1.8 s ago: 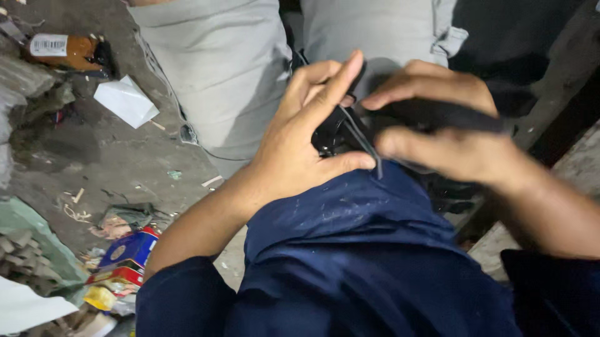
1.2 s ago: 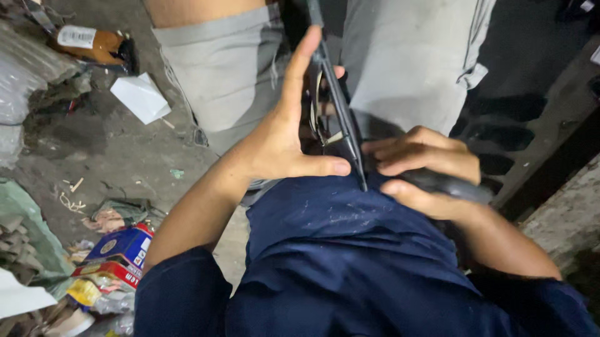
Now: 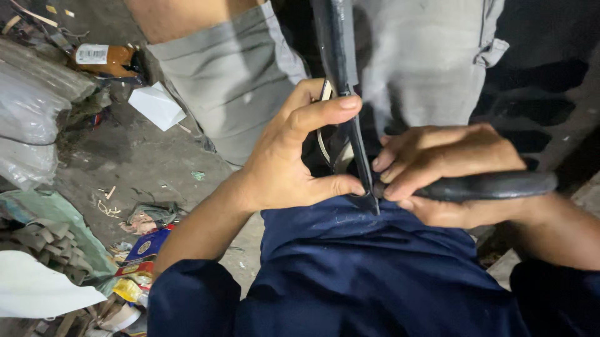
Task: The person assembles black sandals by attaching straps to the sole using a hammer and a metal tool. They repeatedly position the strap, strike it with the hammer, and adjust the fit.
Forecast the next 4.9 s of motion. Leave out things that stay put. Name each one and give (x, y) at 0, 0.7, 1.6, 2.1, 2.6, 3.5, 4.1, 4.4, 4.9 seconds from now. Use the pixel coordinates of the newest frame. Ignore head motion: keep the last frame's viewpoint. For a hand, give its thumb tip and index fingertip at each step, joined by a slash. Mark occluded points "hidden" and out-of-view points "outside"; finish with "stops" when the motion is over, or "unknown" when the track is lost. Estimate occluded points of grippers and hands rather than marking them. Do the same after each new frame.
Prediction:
black strappy sandal: (345, 108) (352, 108) (338, 109) (365, 140) (372, 144) (375, 121) (354, 139) (361, 145) (357, 148)
black-handled hammer: (459, 186) (462, 177) (457, 146) (475, 153) (486, 147) (410, 110) (485, 110) (477, 121) (485, 118)
left hand: (360, 193)/(346, 107) (363, 190)/(335, 78) (341, 141)/outside (354, 163)/(328, 36) (356, 155)/(339, 56) (364, 143)/(351, 7) (348, 147)/(358, 48) (361, 153)/(367, 64) (357, 146)/(373, 57)
right hand: (398, 203)/(395, 193) (410, 196)/(409, 188) (409, 168)/(404, 155) (408, 176)/(407, 163) (415, 172)/(417, 160) (410, 124)/(388, 73) (440, 134)/(446, 106) (415, 142)/(423, 120) (431, 132)/(420, 104)

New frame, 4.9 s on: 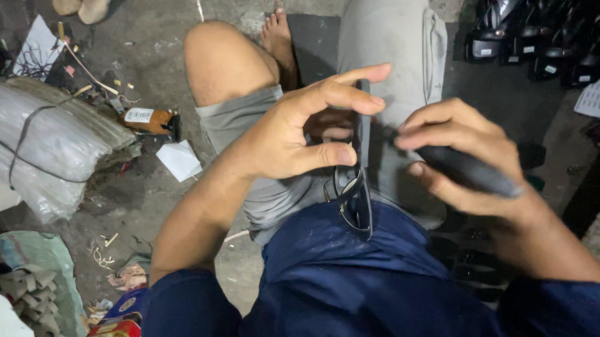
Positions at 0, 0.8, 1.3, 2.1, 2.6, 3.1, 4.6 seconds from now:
black strappy sandal: (359, 164) (348, 98) (333, 99) (365, 129) (367, 150) (366, 164) (434, 85)
black-handled hammer: (450, 164) (408, 162) stops
left hand: (359, 165)/(373, 107) (286, 78)/(245, 16) (319, 103)/(323, 86) (337, 135)/(342, 116) (314, 139)/(332, 113) (326, 151)/(329, 123) (242, 37)/(222, 26)
right hand: (413, 171)/(405, 148) (419, 152)/(412, 124) (388, 162)/(380, 143) (393, 147)/(391, 144) (402, 157)/(399, 153) (406, 169)/(404, 169) (437, 73)/(437, 67)

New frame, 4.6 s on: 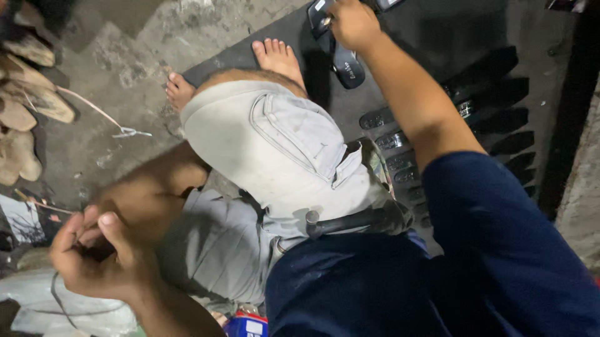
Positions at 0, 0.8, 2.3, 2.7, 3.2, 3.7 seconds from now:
black strappy sandal: (337, 42) outside outside stops
left hand: (106, 215)/(80, 220) (122, 208)/(106, 204) outside outside outside outside
right hand: (334, 24)/(330, 15) outside/(401, 4) outside outside outside outside

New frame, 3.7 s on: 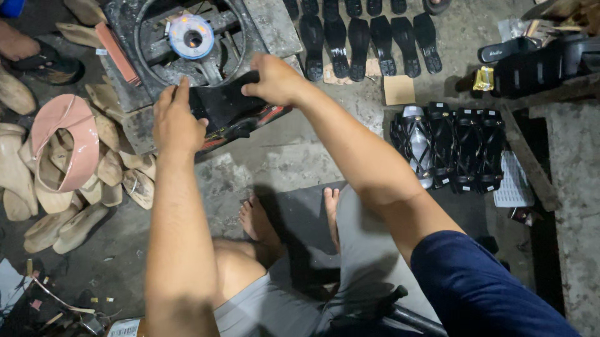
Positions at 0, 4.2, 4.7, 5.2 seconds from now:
black rubber outsole: (225, 100) (198, 89) (348, 248) (383, 252)
left hand: (205, 124)/(185, 80) (200, 112)/(180, 102) (340, 241)/(336, 246) (379, 249)/(369, 227)

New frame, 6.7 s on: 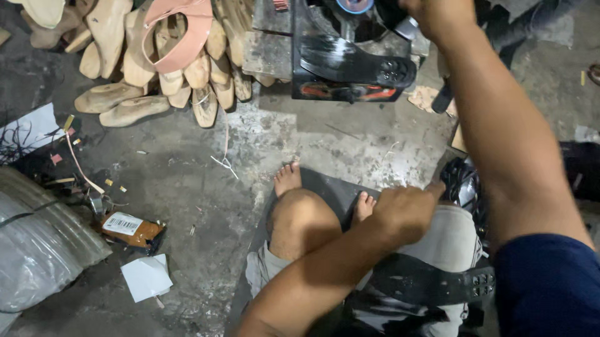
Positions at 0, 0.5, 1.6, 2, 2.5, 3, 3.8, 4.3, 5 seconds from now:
black rubber outsole: (431, 281) (431, 281) (431, 281) (431, 281) (431, 281) (431, 281) (431, 281) (556, 284) (408, 301)
sandal upper with tan underside and black straps: (398, 65) (356, 14) (420, 294) (425, 301) (428, 298) (411, 303) (397, 298) (394, 295) (410, 309)
left hand: (435, 205)/(441, 185) (434, 216)/(428, 179) (438, 272)/(449, 230) (442, 281)/(447, 235) (419, 279)/(416, 276) (429, 273)/(428, 262) (389, 258)/(385, 233) (382, 258)/(377, 231) (391, 286)/(415, 256)

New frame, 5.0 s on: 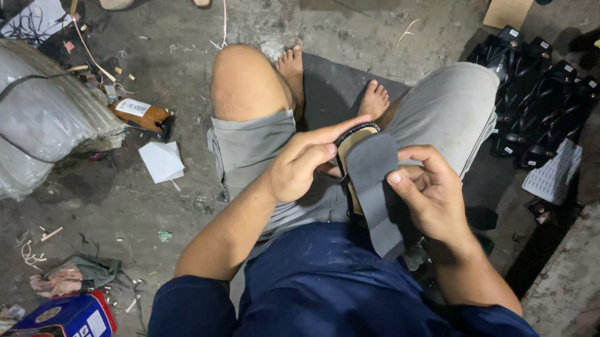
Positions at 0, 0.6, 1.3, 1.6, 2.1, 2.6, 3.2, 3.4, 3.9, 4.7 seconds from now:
black rubber outsole: (377, 192) (371, 184) (363, 192) (352, 171) (406, 159) (383, 175) (380, 173) (382, 171) (387, 187) (392, 179)
sandal upper with tan underside and black straps: (352, 173) (351, 171) (353, 177) (364, 154) (393, 137) (379, 145) (386, 133) (382, 140) (382, 168) (378, 159)
left hand: (333, 148)/(367, 120) (346, 158)/(367, 125) (360, 167)/(365, 131) (300, 126)/(292, 92) (351, 216)/(350, 164) (376, 202)/(360, 184) (371, 166)/(364, 162) (374, 168)/(360, 158) (389, 185)/(396, 150) (361, 158)/(359, 149)
right hand: (394, 176)/(397, 156) (388, 173)/(391, 153) (379, 191)/(381, 149) (405, 215)/(404, 186) (449, 128)/(458, 125) (418, 150)/(434, 138) (419, 142)/(437, 127) (427, 134)/(432, 131) (421, 173)/(425, 165) (402, 167)/(410, 152)

